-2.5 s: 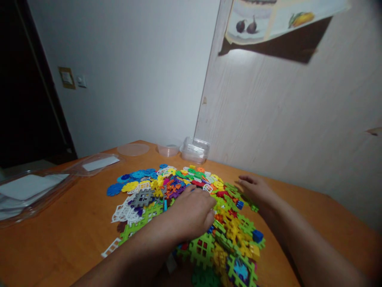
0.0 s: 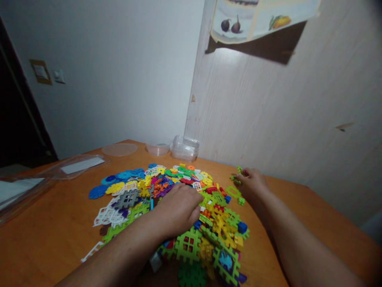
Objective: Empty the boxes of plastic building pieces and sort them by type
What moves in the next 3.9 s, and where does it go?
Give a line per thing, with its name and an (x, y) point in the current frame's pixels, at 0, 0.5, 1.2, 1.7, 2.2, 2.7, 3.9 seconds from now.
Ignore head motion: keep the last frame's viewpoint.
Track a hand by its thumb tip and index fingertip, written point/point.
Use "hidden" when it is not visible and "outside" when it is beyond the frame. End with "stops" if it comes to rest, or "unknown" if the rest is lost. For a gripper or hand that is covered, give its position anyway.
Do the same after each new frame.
lime green open frame piece: (233, 192) (233, 192) (235, 193) (244, 176) (237, 176) (237, 176) hidden
right hand: (235, 178)/(240, 179) (234, 183)/(238, 180) (231, 196)/(235, 190) (244, 174)/(248, 177) (242, 174)/(244, 176) (233, 175)/(241, 173) (225, 183)/(229, 184)

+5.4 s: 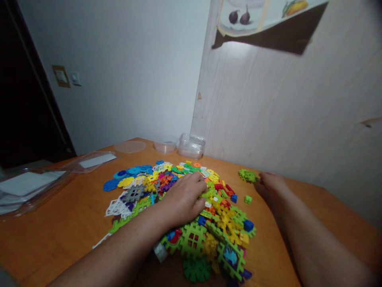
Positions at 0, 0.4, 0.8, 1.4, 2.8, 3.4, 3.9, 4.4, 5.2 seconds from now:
lime green open frame piece: hidden hidden (225, 169) (253, 181) hidden hidden hidden hidden hidden
lime green open frame piece: hidden hidden hidden hidden (241, 162) (250, 180) hidden hidden hidden
left hand: (203, 199)/(204, 199) (202, 197)/(206, 195) (205, 194)/(212, 179) (202, 195)/(202, 197) (200, 202)/(200, 205) (193, 198)/(194, 203) (189, 196)/(193, 200) (197, 199)/(199, 203) (200, 200)/(199, 207)
right hand: (256, 173)/(255, 177) (224, 174)/(226, 181) (231, 171)/(232, 171) (258, 181)/(262, 184) (242, 167)/(246, 168) (253, 180)/(257, 177) (236, 183)/(238, 183) (223, 222)/(225, 212) (220, 174)/(218, 172)

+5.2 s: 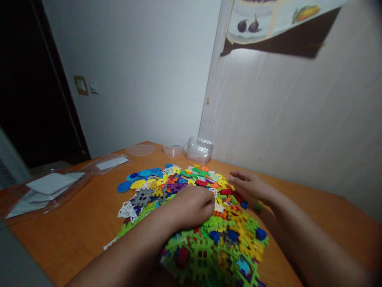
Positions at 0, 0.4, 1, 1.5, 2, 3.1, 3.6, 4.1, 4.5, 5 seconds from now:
yellow triangle piece: hidden hidden hidden hidden hidden (223, 200) (226, 174) hidden hidden hidden
left hand: (211, 205)/(209, 212) (196, 182)/(199, 180) (194, 191)/(196, 190) (199, 195)/(206, 190) (196, 195)/(197, 195) (205, 200)/(205, 201) (205, 202)/(204, 203) (207, 202)/(205, 201) (208, 200)/(207, 199) (206, 194)/(202, 195)
right hand: (229, 178)/(227, 176) (213, 193)/(209, 185) (216, 194)/(210, 185) (233, 186)/(235, 184) (231, 202)/(230, 201) (230, 204)/(235, 201) (226, 168)/(228, 168) (203, 166)/(204, 168) (187, 170)/(189, 173) (191, 156)/(186, 160)

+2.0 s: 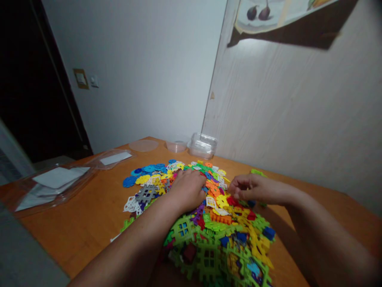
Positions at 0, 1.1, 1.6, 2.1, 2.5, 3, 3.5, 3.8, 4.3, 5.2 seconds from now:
yellow triangle piece: hidden (230, 196) (230, 170) hidden hidden hidden hidden hidden hidden (229, 168)
left hand: (201, 190)/(202, 190) (210, 196)/(210, 197) (210, 197)/(209, 198) (212, 198)/(210, 197) (213, 196)/(211, 194) (211, 189)/(207, 191) (203, 183)/(197, 175) (206, 185)/(197, 179) stops
right hand: (236, 198)/(235, 196) (236, 200)/(240, 197) (229, 164)/(231, 164) (207, 162)/(207, 164) (191, 166)/(192, 169) (194, 152)/(190, 156) (188, 159)/(189, 167) (200, 152)/(194, 158) unknown

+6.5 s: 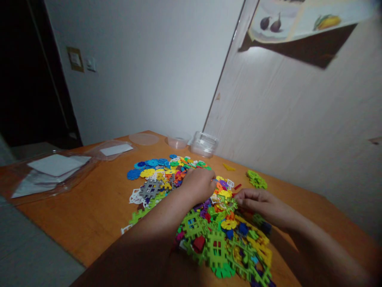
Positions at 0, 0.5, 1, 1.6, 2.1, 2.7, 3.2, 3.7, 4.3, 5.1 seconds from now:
lime green triangle piece: (229, 204) (237, 164) (221, 165) stops
yellow triangle piece: hidden hidden hidden (254, 226) (252, 216) (242, 174) (229, 169) stops
lime green open frame piece: hidden hidden hidden hidden hidden hidden hidden (246, 253) (239, 251) (278, 183)
left hand: (215, 181)/(213, 185) (213, 182)/(209, 186) (212, 183)/(209, 185) (233, 222)/(225, 204) (217, 203)/(217, 205) (216, 191)/(216, 192) (212, 186)/(214, 189) (221, 201)/(223, 206) stops
right hand: (237, 201)/(239, 208) (239, 165)/(243, 169) (228, 161)/(229, 165) (259, 222)/(264, 223) (259, 230)/(266, 231) (239, 177)/(247, 183) (230, 169)/(230, 172) (261, 224)/(266, 229) (252, 272)/(252, 262) (274, 186)/(270, 188)

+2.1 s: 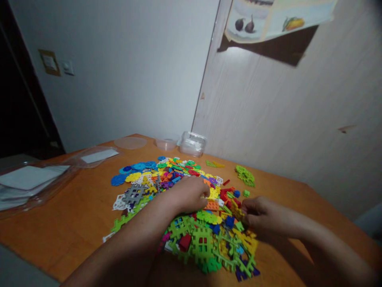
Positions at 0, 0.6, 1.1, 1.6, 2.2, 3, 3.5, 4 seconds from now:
yellow triangle piece: (238, 210) (229, 171) (218, 167) stops
lime green open frame piece: hidden hidden hidden (232, 246) (225, 245) (263, 176) (257, 176) (251, 176)
left hand: (205, 201)/(205, 203) (202, 189)/(203, 191) (199, 185)/(202, 187) (208, 199)/(211, 203) stops
right hand: (246, 223)/(251, 223) (227, 173)/(235, 179) (218, 167)/(219, 170) (244, 216)/(250, 221) (238, 264)/(237, 255) (260, 179)/(257, 181) unknown

